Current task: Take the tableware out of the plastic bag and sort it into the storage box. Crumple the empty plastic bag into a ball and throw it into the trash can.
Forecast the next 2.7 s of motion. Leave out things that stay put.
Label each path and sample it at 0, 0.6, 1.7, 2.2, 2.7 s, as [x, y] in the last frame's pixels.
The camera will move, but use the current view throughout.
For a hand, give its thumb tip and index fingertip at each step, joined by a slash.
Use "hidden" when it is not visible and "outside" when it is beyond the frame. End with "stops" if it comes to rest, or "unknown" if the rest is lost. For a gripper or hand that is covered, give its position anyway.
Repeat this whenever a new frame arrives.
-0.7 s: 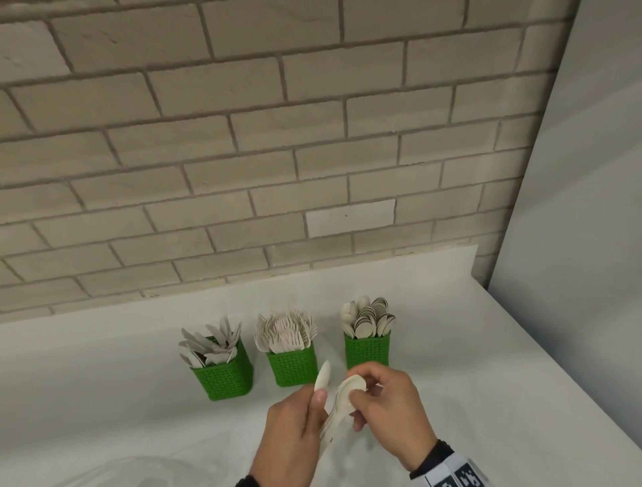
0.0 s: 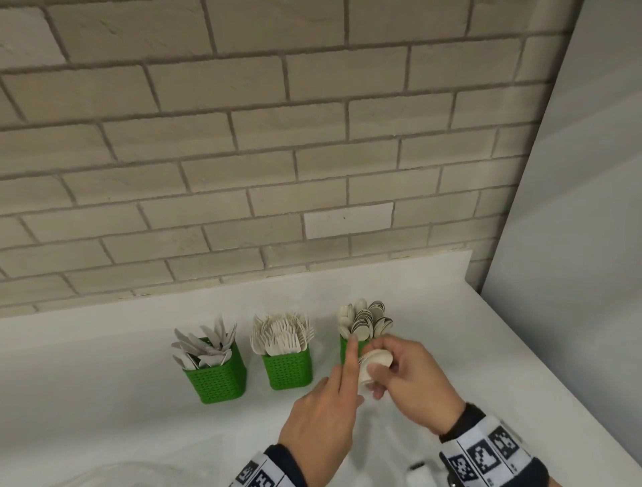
bunch of white disposable spoons: [370, 371] [387, 277] hidden hidden hidden
left hand: [370, 420]/[359, 341] [301, 407]/[294, 368] [299, 398]/[299, 377] [285, 405]/[286, 384] outside/[71, 477]
right hand: [374, 367]/[361, 359] [416, 262]/[392, 249] [364, 320]/[359, 296] [354, 330]/[362, 299] [296, 386]/[289, 352]

